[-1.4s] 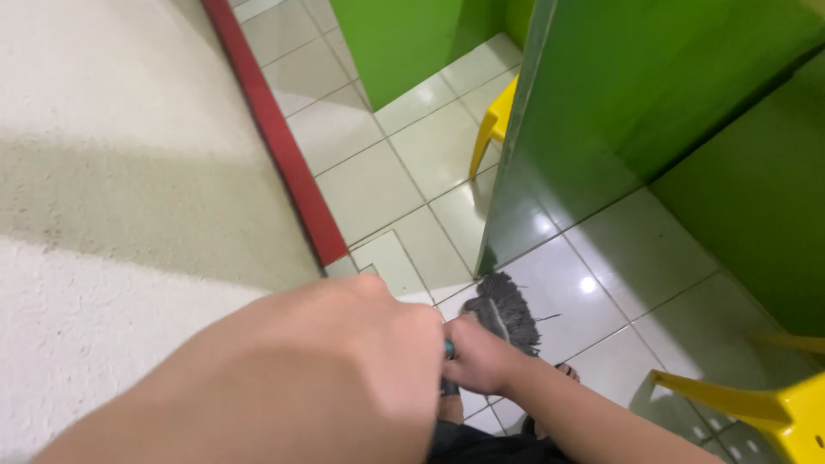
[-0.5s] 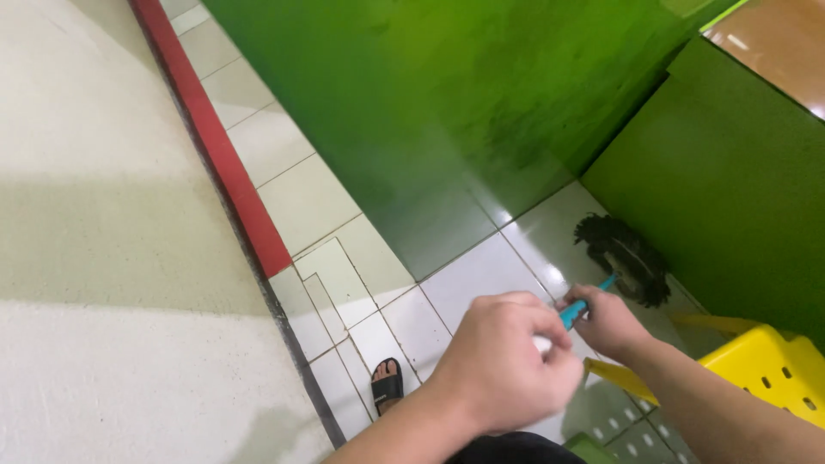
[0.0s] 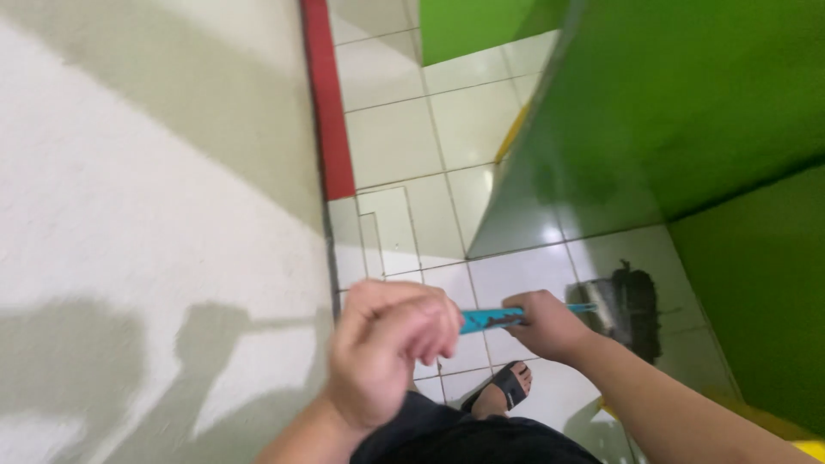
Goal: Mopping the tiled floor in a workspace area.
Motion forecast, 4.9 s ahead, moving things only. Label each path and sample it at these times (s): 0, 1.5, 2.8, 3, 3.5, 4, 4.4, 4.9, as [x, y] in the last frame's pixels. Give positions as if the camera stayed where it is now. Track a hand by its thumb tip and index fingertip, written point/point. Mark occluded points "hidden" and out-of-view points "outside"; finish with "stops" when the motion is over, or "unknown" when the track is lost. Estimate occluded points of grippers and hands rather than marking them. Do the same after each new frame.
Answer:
gray string mop with teal handle: [535, 314] [585, 266] [653, 194] [666, 191] [544, 187] [473, 180] [569, 220] [621, 259]
left hand: [424, 304]/[407, 358] [515, 249]/[521, 268] [687, 58]/[647, 83] [720, 51]/[673, 80] [458, 64]/[437, 83] [418, 96]/[408, 118] [519, 128]/[505, 158] [578, 221]/[575, 238]
right hand: [507, 328]/[513, 325] [554, 293]/[559, 292] [598, 219]/[601, 234] [608, 222]/[605, 229] [503, 235]/[510, 238] [445, 227]/[440, 226] [535, 258]/[532, 258] [584, 290]/[590, 291]

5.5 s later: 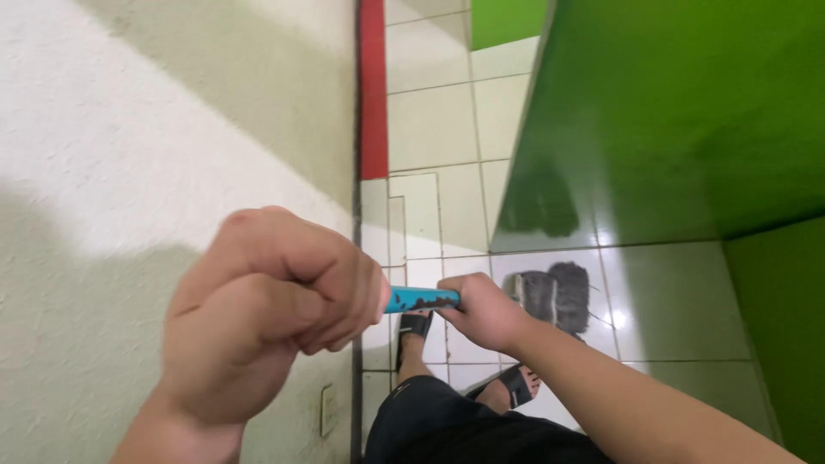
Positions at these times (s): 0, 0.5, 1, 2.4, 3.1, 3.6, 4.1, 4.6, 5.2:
gray string mop with teal handle: [470, 300] [566, 307] [694, 379] [561, 392] [533, 307] [477, 135] [518, 241] [519, 303] [493, 152]
left hand: [295, 311]/[282, 334] [453, 289]/[430, 307] [653, 378]/[636, 397] [560, 313]/[525, 308] [501, 179]/[474, 184] outside [521, 75]/[502, 81] [517, 172]/[497, 177] outside
right hand: [439, 312]/[449, 310] [515, 311]/[523, 311] [635, 388]/[641, 378] [520, 385]/[520, 388] [494, 319]/[498, 329] [453, 181]/[456, 194] [483, 267]/[485, 273] [486, 312]/[481, 328] [465, 214]/[465, 218]

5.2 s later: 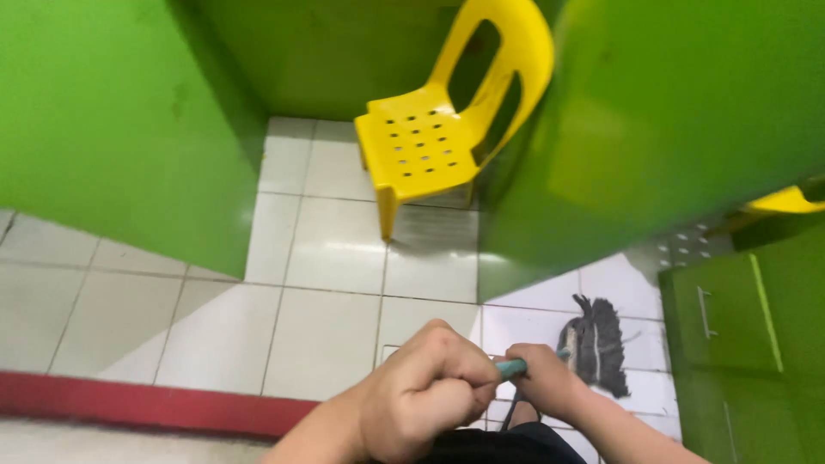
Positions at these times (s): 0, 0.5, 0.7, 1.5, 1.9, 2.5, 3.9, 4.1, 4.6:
gray string mop with teal handle: [531, 365] [404, 354] [436, 348] [619, 424] [481, 349] [242, 250] [386, 306] [283, 236] [204, 187]
left hand: [467, 404]/[451, 414] [248, 357]/[237, 399] [304, 295]/[287, 375] [593, 426]/[571, 429] [388, 322]/[378, 336] [15, 127]/[15, 171] [275, 248]/[269, 269] [137, 142]/[127, 175] outside
right hand: [510, 375]/[515, 376] [405, 369]/[413, 366] [423, 359]/[430, 359] [584, 443]/[590, 427] [477, 356]/[486, 367] [279, 276]/[285, 283] [404, 326]/[403, 321] [318, 264]/[318, 267] [256, 211]/[265, 226]

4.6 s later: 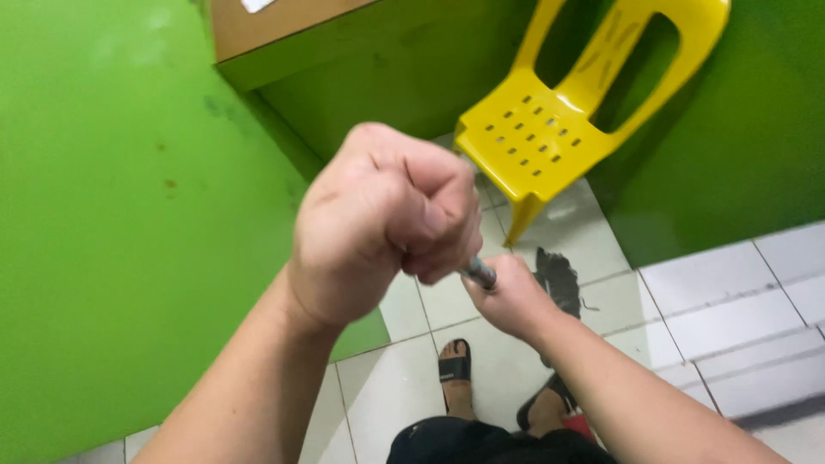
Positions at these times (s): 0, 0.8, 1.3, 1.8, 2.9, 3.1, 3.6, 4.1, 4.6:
gray string mop with teal handle: [496, 280] outside [761, 350] [430, 314] [759, 399] [730, 397] [527, 321] [498, 320] [724, 371]
left hand: [429, 218]/[413, 251] outside [771, 383]/[751, 395] [248, 276]/[280, 334] [817, 400]/[782, 435] [780, 371]/[731, 417] [439, 246]/[419, 332] [465, 293]/[435, 364] [779, 355]/[731, 378]
right hand: [466, 278]/[480, 290] [788, 393]/[795, 371] [693, 334]/[698, 349] [418, 301]/[444, 318] [686, 388]/[675, 391] [667, 386]/[659, 390] [494, 307]/[505, 315] [470, 301]/[467, 302] [652, 353]/[643, 354]

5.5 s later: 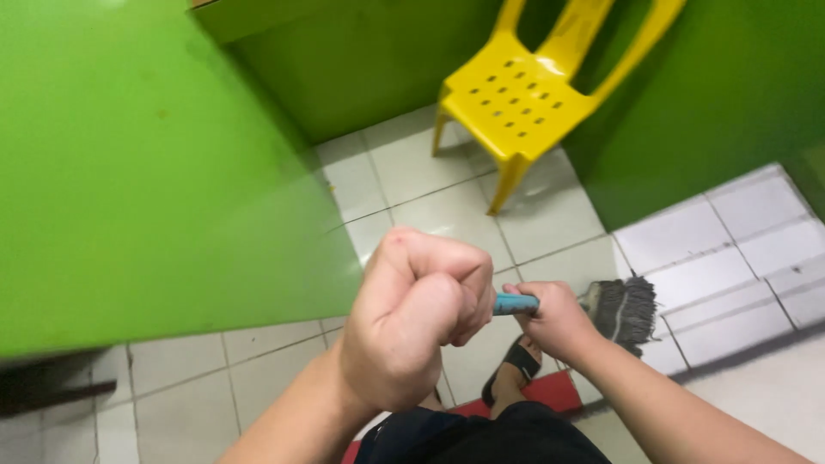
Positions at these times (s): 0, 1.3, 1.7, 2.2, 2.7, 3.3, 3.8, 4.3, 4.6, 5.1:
gray string mop with teal handle: [541, 304] [553, 249] [559, 258] [477, 317] [390, 413] [406, 320] [365, 366] outside [400, 440] [464, 238]
left hand: [455, 292]/[438, 331] [582, 350]/[553, 366] [559, 343]/[573, 323] [443, 440]/[431, 463] outside outside/[390, 458] outside outside outside [550, 302]/[526, 298]
right hand: [505, 292]/[515, 307] [507, 262]/[532, 272] [520, 274]/[542, 276] [457, 336]/[474, 330] [398, 411]/[405, 405] [405, 325]/[420, 317] [386, 362]/[387, 358] outside/[404, 448] [409, 441]/[426, 414] [451, 253]/[457, 240]

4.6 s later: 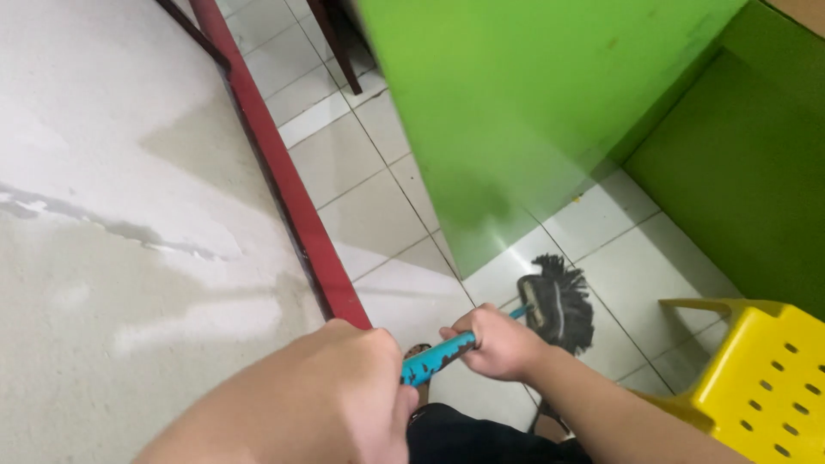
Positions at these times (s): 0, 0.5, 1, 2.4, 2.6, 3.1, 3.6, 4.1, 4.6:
gray string mop with teal handle: [480, 335] [676, 361] [614, 451] [739, 441] [708, 448] outside outside [677, 411] outside
left hand: [406, 417]/[357, 440] outside/[687, 456] outside outside outside unknown
right hand: [445, 339]/[469, 350] [616, 344]/[631, 348] [560, 423]/[564, 418] [669, 411]/[666, 398] [638, 403]/[634, 395] outside outside [615, 388]/[604, 385] [485, 440]/[491, 435]

